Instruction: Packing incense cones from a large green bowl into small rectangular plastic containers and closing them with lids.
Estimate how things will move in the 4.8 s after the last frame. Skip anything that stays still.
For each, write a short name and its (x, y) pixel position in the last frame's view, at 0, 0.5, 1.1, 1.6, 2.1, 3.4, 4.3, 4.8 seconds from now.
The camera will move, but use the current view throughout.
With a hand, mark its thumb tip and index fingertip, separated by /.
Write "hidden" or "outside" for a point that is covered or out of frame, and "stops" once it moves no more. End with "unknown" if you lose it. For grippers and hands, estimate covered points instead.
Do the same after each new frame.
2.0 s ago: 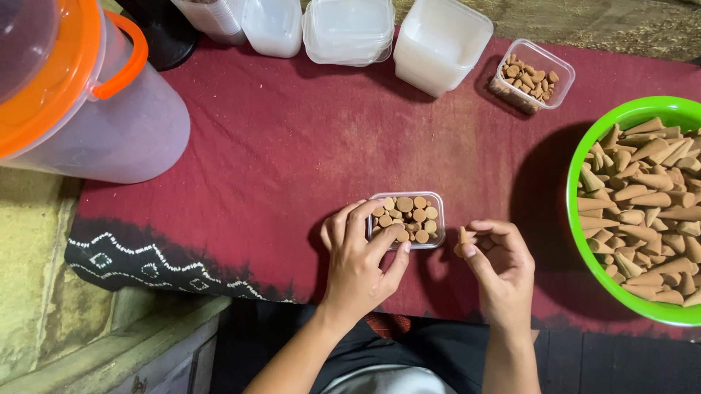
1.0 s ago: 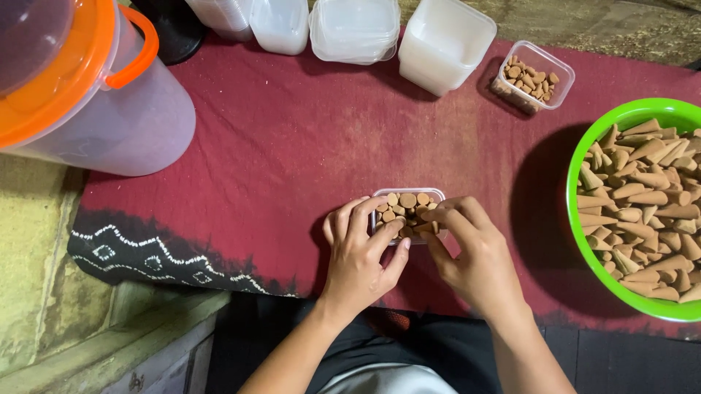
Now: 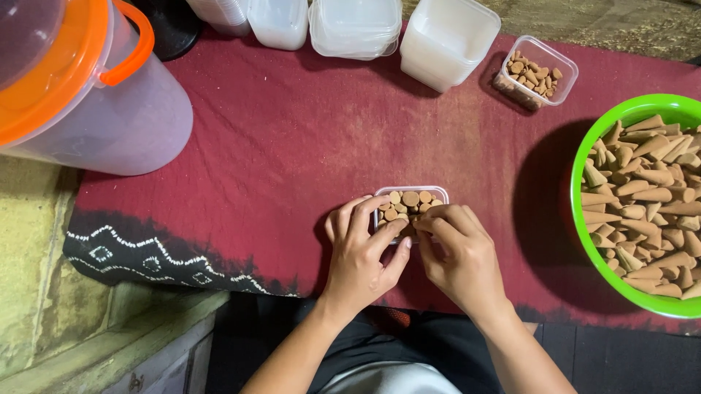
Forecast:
left hand: (407, 239)/(405, 225) (407, 239)/(403, 227) (411, 238)/(404, 225) (413, 237)/(404, 221) (402, 233)/(397, 212) (403, 257)/(402, 207) (404, 261)/(421, 233) (399, 264)/(402, 210)
right hand: (421, 232)/(415, 229) (421, 229)/(415, 228) (424, 230)/(423, 227) (424, 227)/(425, 222) (431, 216)/(435, 213) (412, 245)/(409, 210) (424, 242)/(424, 214) (421, 244)/(420, 214)

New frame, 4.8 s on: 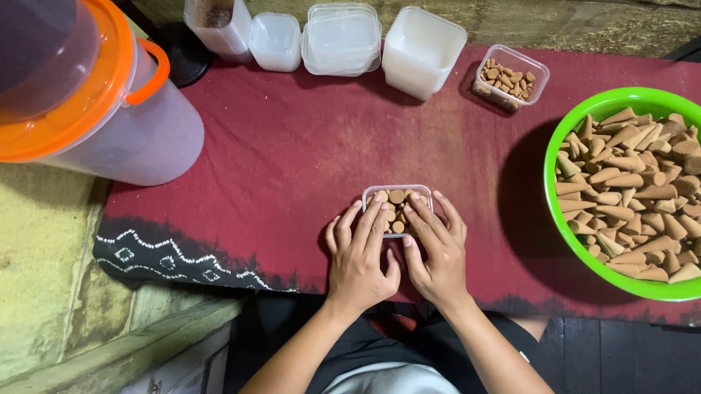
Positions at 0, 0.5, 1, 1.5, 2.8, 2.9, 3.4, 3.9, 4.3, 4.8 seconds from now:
left hand: (388, 256)/(386, 205) (388, 251)/(383, 202) (390, 251)/(383, 202) (391, 253)/(387, 203) (383, 250)/(389, 209) (382, 249)/(390, 209) (378, 250)/(391, 219) (376, 248)/(390, 222) (378, 246)/(389, 215) (361, 247)/(373, 217)
right hand: (406, 236)/(404, 209) (409, 233)/(411, 205) (407, 232)/(410, 204) (398, 238)/(401, 204) (404, 238)/(395, 210) (405, 237)/(397, 211) (411, 238)/(401, 216) (411, 235)/(406, 211) (413, 231)/(411, 208) (426, 215)/(433, 191)

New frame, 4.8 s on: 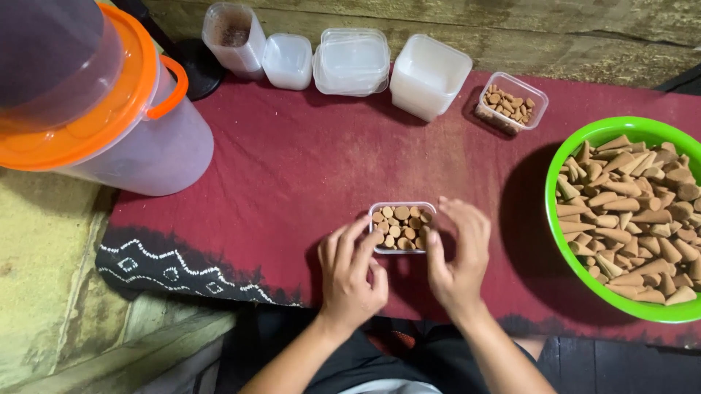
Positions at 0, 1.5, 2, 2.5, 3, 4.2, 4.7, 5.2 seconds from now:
clear rectangular plastic lid: (353, 60) (341, 40) (376, 90) (420, 171) (414, 233) (405, 229) stops
left hand: (367, 260)/(381, 231) (306, 62)/(315, 53) (335, 99)/(346, 98) (374, 179)/(388, 163) (372, 238)/(378, 204) (383, 241)/(378, 206) (383, 240)/(379, 204) (395, 238)/(393, 198)
right hand: (433, 230)/(440, 208) (390, 34)/(392, 33) (425, 87)/(421, 90) (459, 178)/(450, 167) (450, 223)/(451, 197) (436, 217)/(431, 200) (437, 216)/(430, 199) (428, 222)/(426, 193)

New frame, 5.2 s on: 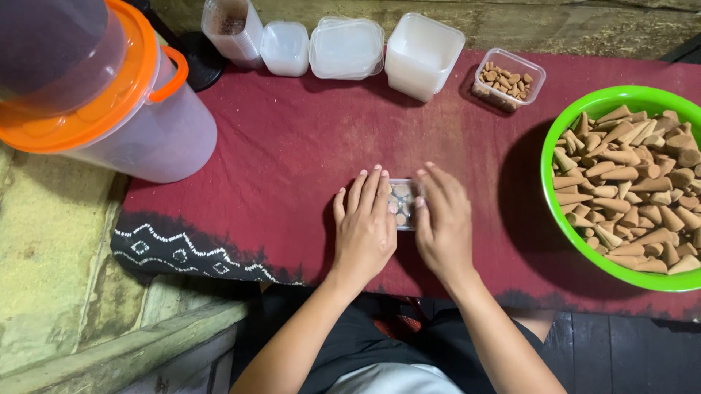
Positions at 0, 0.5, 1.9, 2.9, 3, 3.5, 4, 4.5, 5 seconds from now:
clear plastic container of incense cones: (399, 205) (399, 205) (400, 205) (261, 133) (256, 131) (244, 135) stops
clear rectangular plastic lid: (399, 204) (398, 204) (400, 204) (261, 132) (256, 131) (243, 134) (239, 135) (249, 134) (245, 134)
left hand: (390, 215)/(387, 176) (391, 212)/(386, 173) (370, 213)/(358, 181) (226, 158)/(234, 159) (224, 157)/(230, 157) (218, 162)/(223, 162) (221, 166)/(220, 163) (231, 164)/(230, 161) (241, 183)/(230, 180)
right hand: (421, 198)/(419, 170) (412, 208)/(421, 170) (420, 216)/(440, 188) (279, 109)/(267, 100) (273, 107)/(261, 98) (259, 115)/(248, 98) (255, 130)/(247, 108) (264, 129)/(259, 109) (325, 129)/(324, 104)

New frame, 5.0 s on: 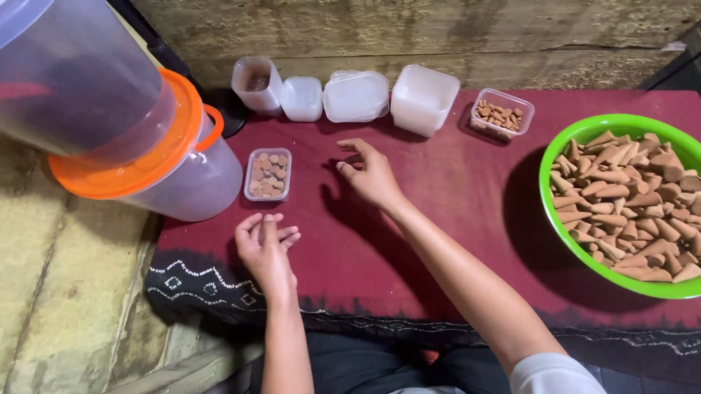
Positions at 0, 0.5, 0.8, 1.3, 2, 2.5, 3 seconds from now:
empty clear plastic container: (425, 94) (425, 94) (425, 94) (426, 93) (433, 77) (418, 172) (411, 245)
left hand: (268, 218)/(258, 216) (352, 189)/(344, 183) (382, 114)/(378, 112) (393, 84)/(397, 80) (399, 75)/(403, 70) (382, 165)/(383, 168) (381, 246)/(382, 249)
right hand: (341, 166)/(339, 145) (404, 163)/(404, 146) (449, 120)/(449, 116) (454, 99)/(456, 98) (464, 82)/(474, 72) (451, 172)/(453, 151) (439, 241)/(439, 225)

